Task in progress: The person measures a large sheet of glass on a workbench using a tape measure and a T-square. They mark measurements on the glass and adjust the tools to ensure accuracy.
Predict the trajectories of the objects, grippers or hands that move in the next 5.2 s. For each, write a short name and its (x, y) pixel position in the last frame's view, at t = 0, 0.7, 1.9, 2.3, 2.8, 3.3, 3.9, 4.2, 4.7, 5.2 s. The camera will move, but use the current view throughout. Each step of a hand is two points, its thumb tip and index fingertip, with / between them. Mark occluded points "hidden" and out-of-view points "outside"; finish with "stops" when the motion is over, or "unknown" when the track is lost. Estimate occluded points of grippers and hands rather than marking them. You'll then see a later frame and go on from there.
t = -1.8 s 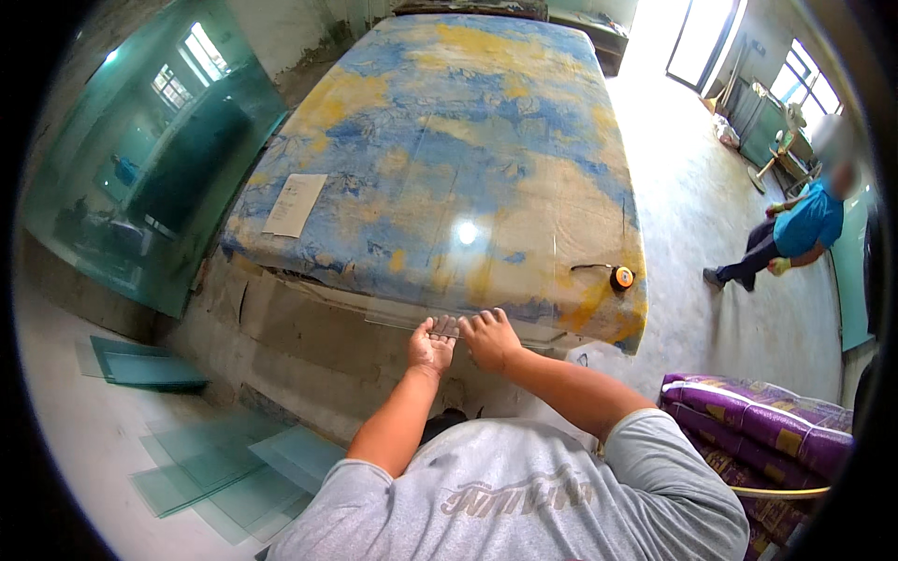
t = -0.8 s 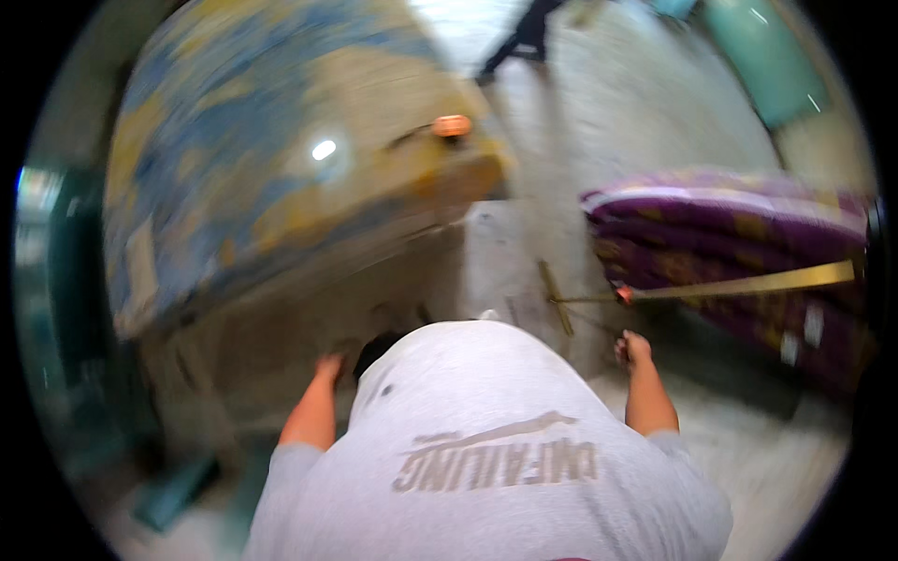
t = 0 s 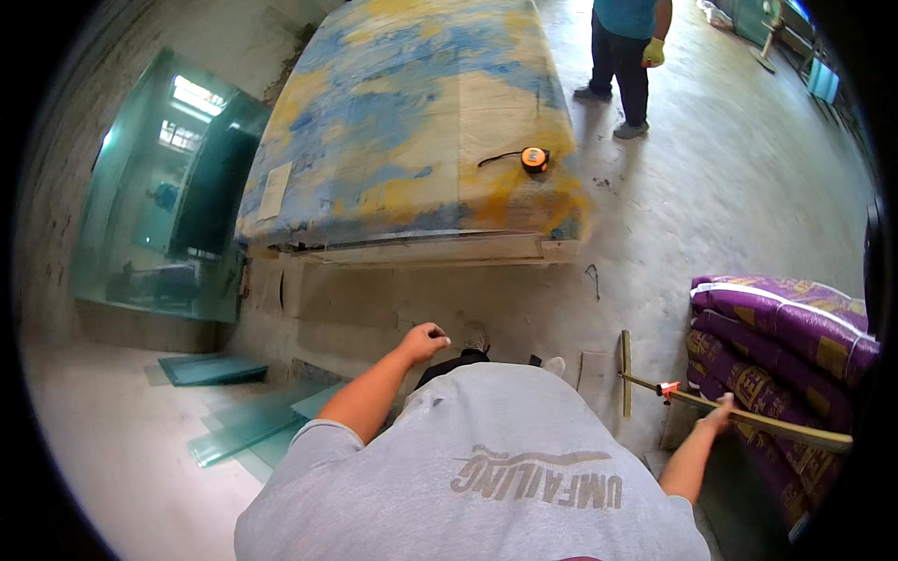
gold T-square glass cutter with orange slider: (685, 397) (610, 358) (330, 128) (330, 105) (339, 108) (358, 106) (349, 113) (358, 107) (333, 136) (340, 141)
small black hand tool: (436, 334) (492, 342) (334, 323) hidden hidden hidden hidden hidden (334, 293) (333, 292)
left hand: (451, 347)/(445, 343) (497, 362)/(500, 335) (343, 321)/(345, 324) (370, 303)/(386, 301) (383, 291)/(396, 291) (392, 288)/(402, 291) (378, 291)/(386, 293) (380, 286)/(389, 289) (336, 278)/(341, 282) (336, 274)/(340, 280)
right hand: (732, 387)/(725, 394) (690, 287)/(684, 320) (295, 167)/(310, 178) (298, 132)/(309, 135) (313, 134)/(322, 137) (341, 126)/(350, 128) (339, 132)/(349, 134) (353, 126)/(364, 128) (340, 146)/(355, 147) (354, 148)/(369, 151)

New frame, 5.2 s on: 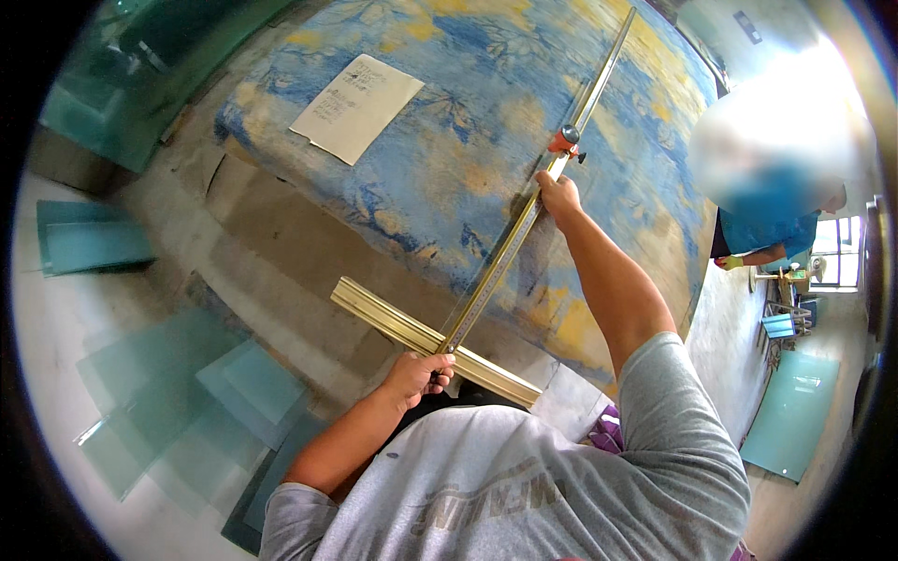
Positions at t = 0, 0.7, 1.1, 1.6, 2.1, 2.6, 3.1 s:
gold T-square glass cutter with orange slider: (554, 167) (555, 170) (550, 174) (550, 170) (558, 177) (648, 258) (715, 306)
small black hand tool: (434, 377) (436, 378) (429, 376) (421, 373) (432, 379) (548, 429) hidden
left hand: (451, 358)/(449, 364) (453, 358)/(450, 364) (444, 358)/(442, 365) (436, 354)/(436, 361) (445, 362)/(444, 371) (558, 413)/(554, 421) (508, 421)/(510, 421)
right hand: (539, 175)/(542, 187) (539, 178)/(543, 191) (526, 176)/(536, 193) (527, 176)/(535, 194) (535, 186)/(541, 202) (623, 257)/(622, 266) (705, 317)/(698, 318)

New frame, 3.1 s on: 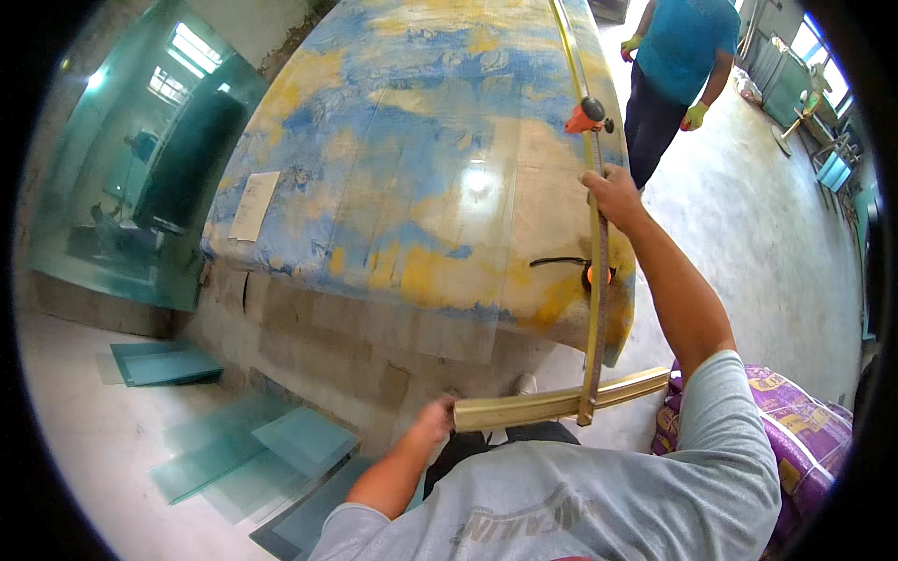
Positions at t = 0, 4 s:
gold T-square glass cutter with orange slider: (595, 157) (497, 532)
clear glass sheet: (421, 217) (384, 248)
left hand: (453, 399)/(463, 401) (298, 207)/(307, 227)

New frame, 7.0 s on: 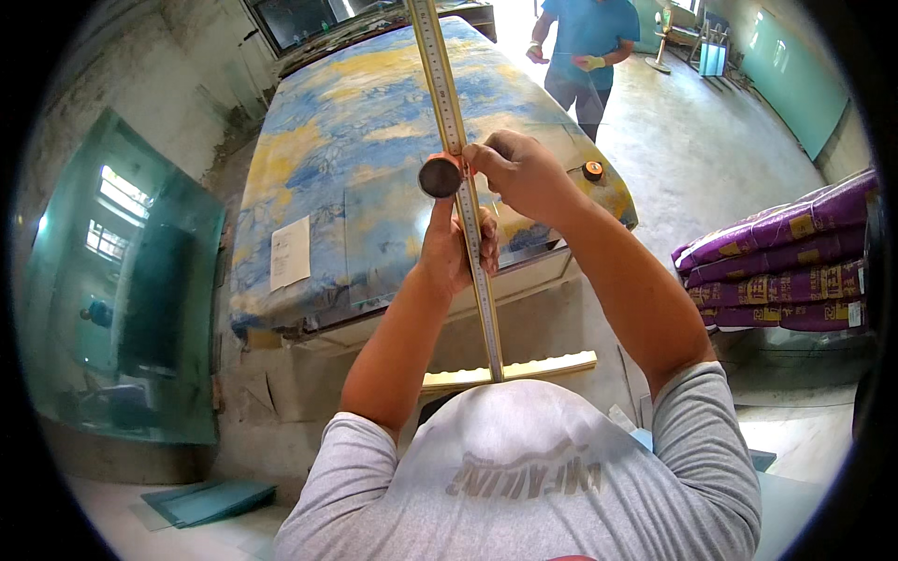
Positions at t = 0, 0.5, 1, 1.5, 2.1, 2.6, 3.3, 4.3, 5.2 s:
gold T-square glass cutter with orange slider: (459, 175) (470, 182) (471, 190) (476, 191) (357, 266) (280, 339) (341, 347) (367, 354) (316, 369)
orange and black tape measure: (593, 171) (593, 171) (593, 171) (593, 171) (593, 171) (593, 171) (586, 174) (425, 305) (528, 235)
small black hand tool: hidden hidden hidden hidden (589, 305) (598, 261) hidden hidden hidden
left hand: (439, 184)/(488, 231) (450, 189)/(495, 235) (451, 196)/(496, 241) (456, 198)/(503, 244) (377, 288)/(404, 300) (316, 330)/(317, 339) (396, 324)/(387, 341) (425, 342)/(407, 338) (346, 349)/(346, 355)
right hand: (469, 149)/(484, 167) (476, 154)/(482, 177) (477, 163)/(486, 186) (484, 163)/(489, 180) (582, 282)/(581, 292) (601, 248)/(600, 258) (582, 182)/(584, 167) (442, 339)/(414, 302) (526, 239)/(530, 234)

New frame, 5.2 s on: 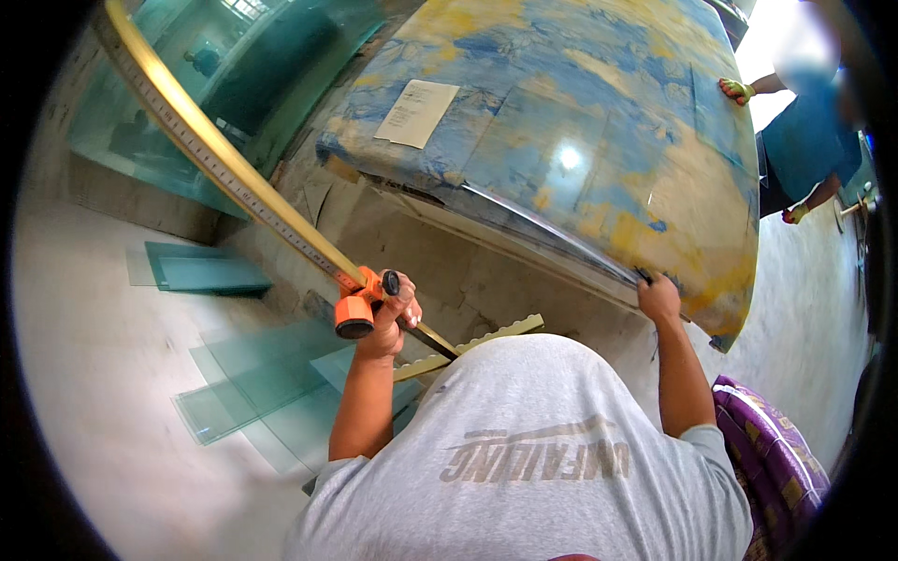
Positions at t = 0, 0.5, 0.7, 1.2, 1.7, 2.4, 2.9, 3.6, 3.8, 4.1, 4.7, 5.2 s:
gold T-square glass cutter with orange slider: (365, 289) (356, 297) (355, 297) (359, 293) (355, 296) (357, 293) (358, 294) (359, 294) (361, 295) (355, 302) (387, 202) (377, 217)
orange and black tape measure: (650, 282) (643, 273) (643, 278) (644, 280) (640, 282) (640, 283) (640, 283) (669, 281) (706, 269) (718, 252) (717, 279) (717, 279)
left hand: (408, 292)/(404, 290) (392, 304)/(401, 295) (397, 304)/(401, 296) (397, 301)/(406, 293) (394, 300)/(400, 292) (395, 299)/(404, 291) (398, 298)/(406, 289) (397, 297)/(406, 288) (403, 299)/(409, 288) (396, 308)/(403, 297) (429, 217)/(422, 219) (398, 231)/(404, 232)
right hand: (644, 282)/(651, 279) (633, 275)/(641, 269) (634, 277)/(640, 273) (634, 281)/(641, 275) (633, 283)/(640, 276) (632, 286)/(639, 281) (631, 287)/(639, 283) (664, 258)/(664, 268) (697, 253)/(712, 260) (706, 248)/(723, 245) (457, 173)/(457, 182) (382, 197)/(397, 216)

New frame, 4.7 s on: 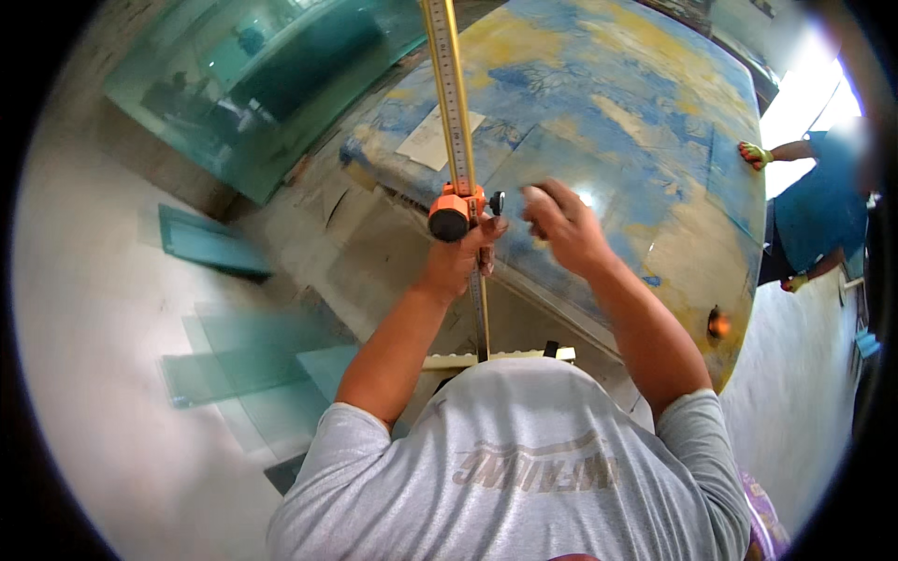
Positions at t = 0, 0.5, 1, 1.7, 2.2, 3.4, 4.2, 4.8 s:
gold T-square glass cutter with orange slider: (466, 203) (428, 223) (430, 254) (457, 307) (457, 317) (460, 317) (476, 313) (574, 257)
small black hand tool: hidden hidden (459, 269) (488, 324) (487, 333) hidden (512, 374) hidden
left hand: (504, 223)/(492, 226) (447, 240)/(450, 242) (416, 255)/(442, 277) (444, 310)/(468, 313) (443, 320)/(467, 323) (445, 318)/(469, 318) (465, 311)/(488, 309) (459, 378)/(453, 382)
right hand: (532, 191)/(524, 200) (439, 205)/(446, 226) (441, 237)/(446, 256) (469, 295)/(469, 311) (469, 304)/(468, 318) (478, 292)/(481, 310) (508, 349)/(501, 358) (525, 271)/(531, 283)

